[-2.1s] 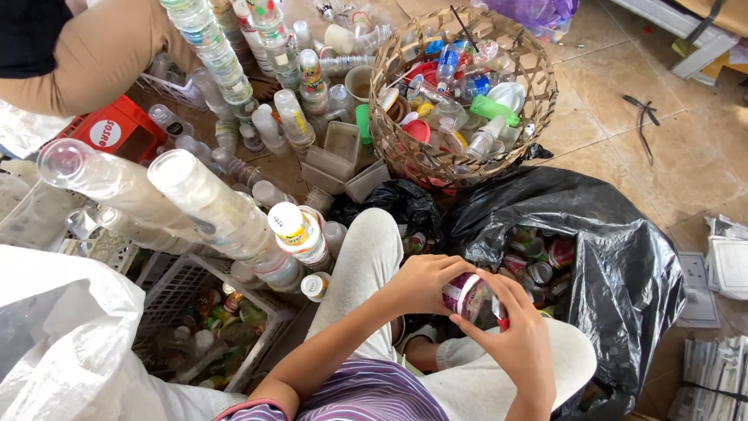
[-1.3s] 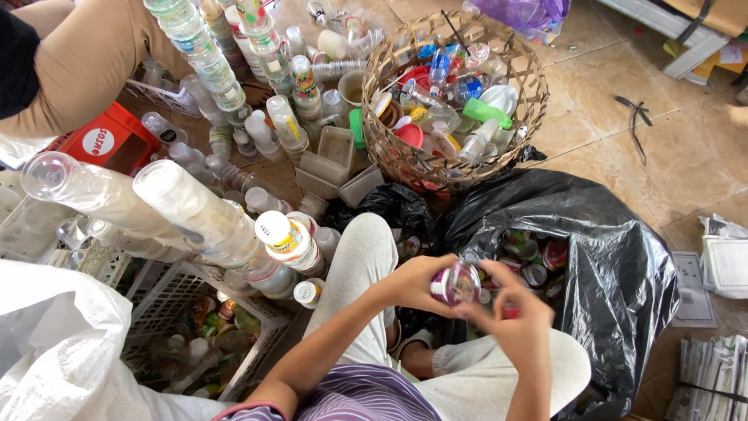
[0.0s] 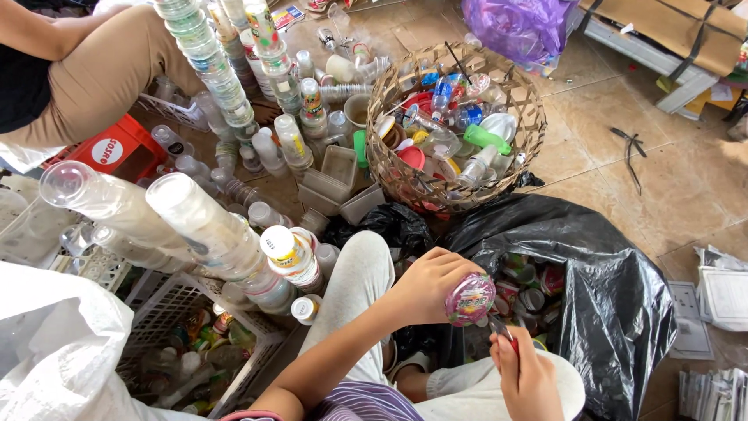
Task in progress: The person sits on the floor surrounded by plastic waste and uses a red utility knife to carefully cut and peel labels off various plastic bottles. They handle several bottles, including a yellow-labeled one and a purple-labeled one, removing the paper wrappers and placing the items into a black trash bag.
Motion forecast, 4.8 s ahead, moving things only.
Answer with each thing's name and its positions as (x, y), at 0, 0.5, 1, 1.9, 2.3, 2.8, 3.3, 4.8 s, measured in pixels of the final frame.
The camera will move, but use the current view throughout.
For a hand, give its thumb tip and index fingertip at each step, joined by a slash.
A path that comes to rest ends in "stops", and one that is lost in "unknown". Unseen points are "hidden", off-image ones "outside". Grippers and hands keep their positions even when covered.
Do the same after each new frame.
plastic cup with purple label: (469, 298) (473, 308) (471, 302) (479, 306) (485, 308) (487, 309) (494, 315) (487, 315)
red utility knife: (506, 336) (506, 333) (493, 351) (494, 359) (499, 361) (500, 360) (503, 358) (570, 379)
left hand: (460, 311)/(482, 275) (471, 312)/(490, 286) (478, 294)/(484, 275) (483, 302)/(490, 277) (487, 303)/(500, 279) (492, 303)/(501, 281) (498, 311)/(512, 287) (488, 316)/(499, 285)
right hand: (501, 342)/(493, 343) (502, 340)/(503, 331) (488, 357)/(494, 350) (499, 367)/(502, 353) (503, 368)/(510, 356) (506, 369)/(511, 352) (507, 371)/(511, 356) (531, 366)/(518, 333)

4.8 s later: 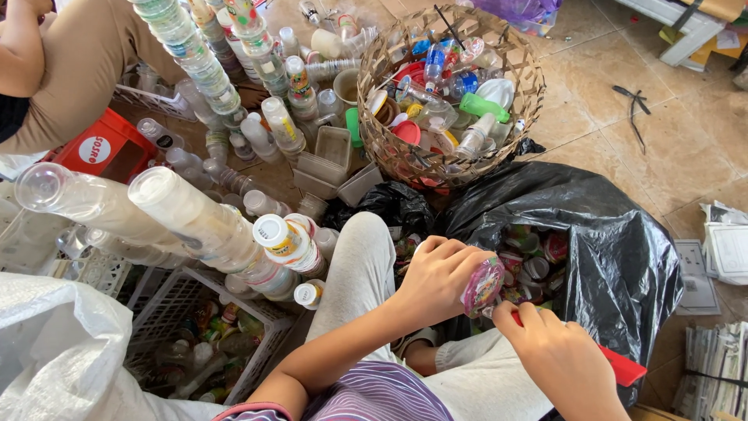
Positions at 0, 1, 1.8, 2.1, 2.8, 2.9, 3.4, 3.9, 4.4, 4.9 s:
plastic cup with purple label: (480, 285) (475, 300) (467, 311) (462, 320) (461, 350) (462, 351) (465, 343) (461, 348) (476, 333) (487, 290)
red utility knife: (567, 343) (560, 340) (569, 344) (566, 356) (562, 364) (565, 367) (574, 370) (563, 365) (586, 350) (602, 346)
left hand: (482, 287)/(491, 254) (475, 309)/(490, 270) (469, 328)/(476, 292) (451, 353)/(461, 321) (442, 380)/(455, 358) (445, 380)/(456, 359) (455, 382)/(464, 355) (449, 382)/(458, 369) (466, 371)/(472, 352) (477, 329)/(501, 272)
right hand: (528, 333)/(514, 301) (523, 328)/(505, 298) (531, 330)/(515, 313) (522, 348)/(506, 326) (514, 361)/(503, 348) (515, 363)/(507, 352) (500, 363)/(506, 342) (502, 369)/(501, 349) (516, 352)/(529, 335) (549, 337)/(564, 319)

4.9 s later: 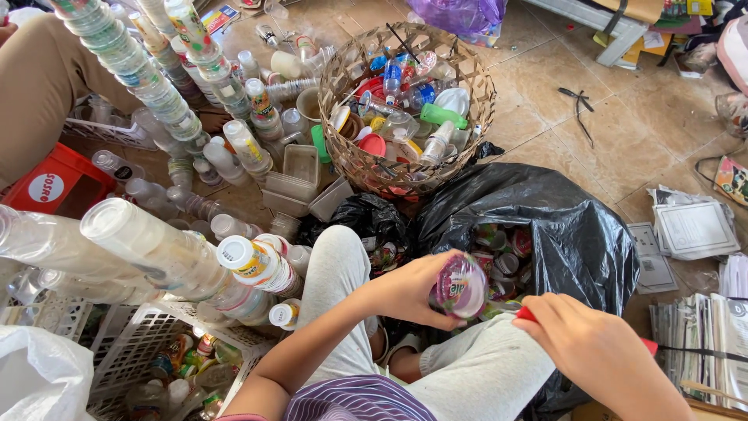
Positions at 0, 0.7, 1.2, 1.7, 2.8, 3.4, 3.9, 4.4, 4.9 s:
plastic cup with purple label: (458, 287) (466, 273) (459, 281) (448, 285) (443, 283) (449, 284) (450, 287) (451, 285) (453, 281)
red utility knife: (567, 326) (522, 291) (503, 291) (497, 298) (488, 292) (497, 300) stops
left hand: (453, 325)/(470, 267) (477, 277)/(486, 246) (456, 304)/(474, 252) (447, 290)/(459, 257) (443, 287)/(449, 252) (454, 284)/(454, 252) (457, 284)/(455, 257) (456, 279)/(455, 255) (460, 275)/(456, 251)
right hand: (520, 324)/(531, 305) (518, 301)/(524, 291) (505, 297)/(504, 293) (495, 304)/(498, 294) (486, 305)/(494, 293) (497, 312)/(499, 305) stops

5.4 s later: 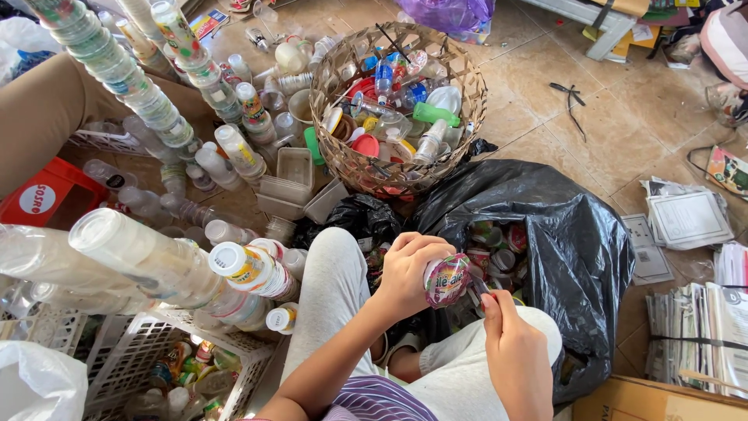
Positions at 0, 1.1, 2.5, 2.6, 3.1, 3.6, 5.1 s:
plastic cup with purple label: (446, 280) (450, 312) stops
red utility knife: (486, 299) (499, 321) (498, 333) (500, 333) (496, 330) (490, 322) (489, 315)
left hand: (454, 275)/(450, 252) (452, 313)/(462, 286) (447, 314)/(458, 291) (446, 315)/(459, 290) (448, 312)/(453, 284) (446, 317)/(451, 282) (442, 309)/(453, 284)
right hand: (485, 305)/(487, 306) (495, 326)/(501, 311) (482, 326)/(483, 329) (483, 326)/(485, 330) (484, 327)/(489, 329) (484, 323)/(494, 323) (482, 311)/(488, 305)

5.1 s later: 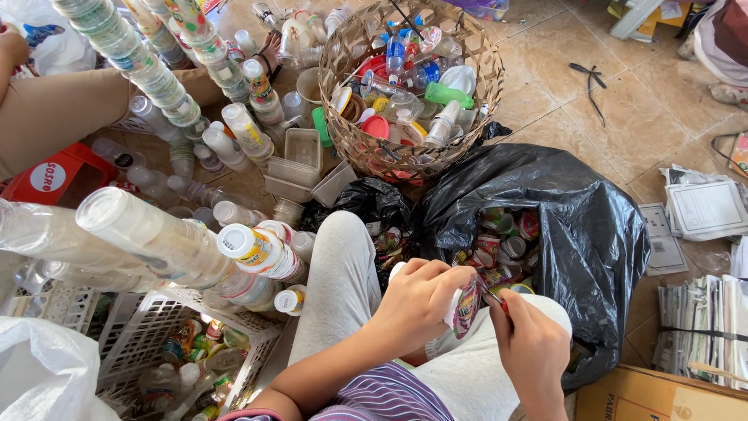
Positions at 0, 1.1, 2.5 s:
plastic cup with purple label: (462, 306) (456, 313) (418, 257)
red utility knife: (503, 306) (505, 314) (528, 321)
left hand: (456, 299)/(469, 274) (454, 308)/(465, 288) (436, 278)/(404, 227)
right hand: (496, 302)/(502, 296) (491, 309)/(499, 304) (529, 313)/(516, 307)

